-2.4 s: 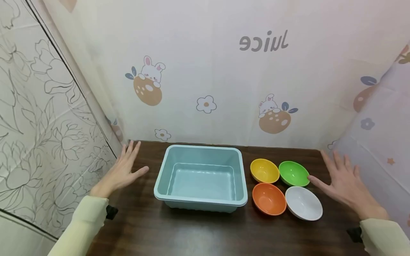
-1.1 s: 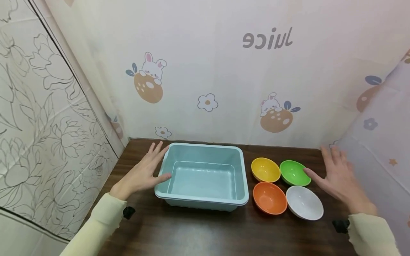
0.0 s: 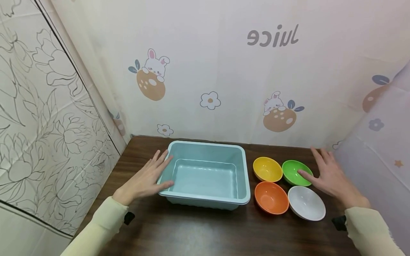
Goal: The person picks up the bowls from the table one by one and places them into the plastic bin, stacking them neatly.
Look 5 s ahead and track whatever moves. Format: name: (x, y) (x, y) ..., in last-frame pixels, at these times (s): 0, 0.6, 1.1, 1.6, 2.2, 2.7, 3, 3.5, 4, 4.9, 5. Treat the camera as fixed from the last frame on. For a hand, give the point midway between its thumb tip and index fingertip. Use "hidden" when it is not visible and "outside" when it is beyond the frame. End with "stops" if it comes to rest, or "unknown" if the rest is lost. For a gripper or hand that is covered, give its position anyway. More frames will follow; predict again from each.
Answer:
right hand: (313, 159) (312, 158) (314, 158) (307, 162) (300, 166) (296, 169) (294, 171) (293, 173) stops

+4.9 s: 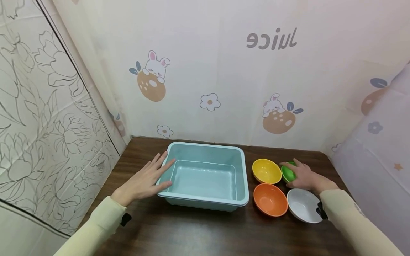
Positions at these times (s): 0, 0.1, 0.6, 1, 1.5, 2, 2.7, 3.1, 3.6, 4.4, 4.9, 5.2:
green plastic bowl: (296, 174) (296, 174) (297, 170) (293, 166) (291, 160) (285, 153) (275, 146) (271, 144) (263, 140) (251, 138) (243, 139) (237, 141)
right hand: (291, 176) (292, 177) (294, 173) (289, 170) (287, 162) (280, 157) (272, 149) (267, 146) (259, 143) (247, 141) (239, 143) (233, 144)

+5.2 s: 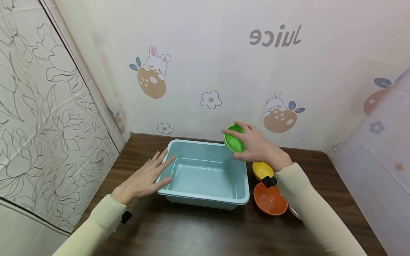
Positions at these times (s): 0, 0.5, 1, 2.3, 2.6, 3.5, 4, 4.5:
green plastic bowl: (238, 139) (226, 144) (216, 148) (200, 155) (198, 157) (194, 163) (188, 166) (187, 169)
right hand: (234, 143) (222, 149) (212, 153) (197, 162) (195, 164) (190, 169) (186, 173) (184, 178)

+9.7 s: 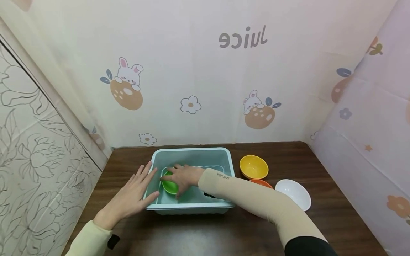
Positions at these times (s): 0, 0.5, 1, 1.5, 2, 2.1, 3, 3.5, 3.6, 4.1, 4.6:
right hand: (172, 191) (172, 191) (173, 191) (173, 190) (173, 189) (173, 187) (179, 154) (195, 135) (199, 133) (217, 134) (236, 135)

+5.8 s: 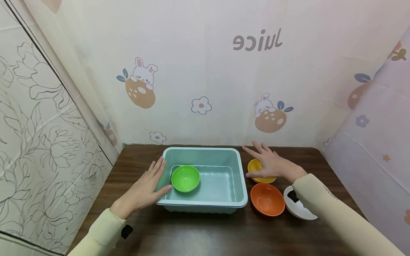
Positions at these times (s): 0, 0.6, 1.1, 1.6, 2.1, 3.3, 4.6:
yellow plastic bowl: (262, 171) (262, 171) (262, 171) (262, 171) (259, 169) (260, 153) (256, 138)
right hand: (252, 161) (254, 168) (255, 170) (256, 171) (255, 171) (257, 153) (254, 141)

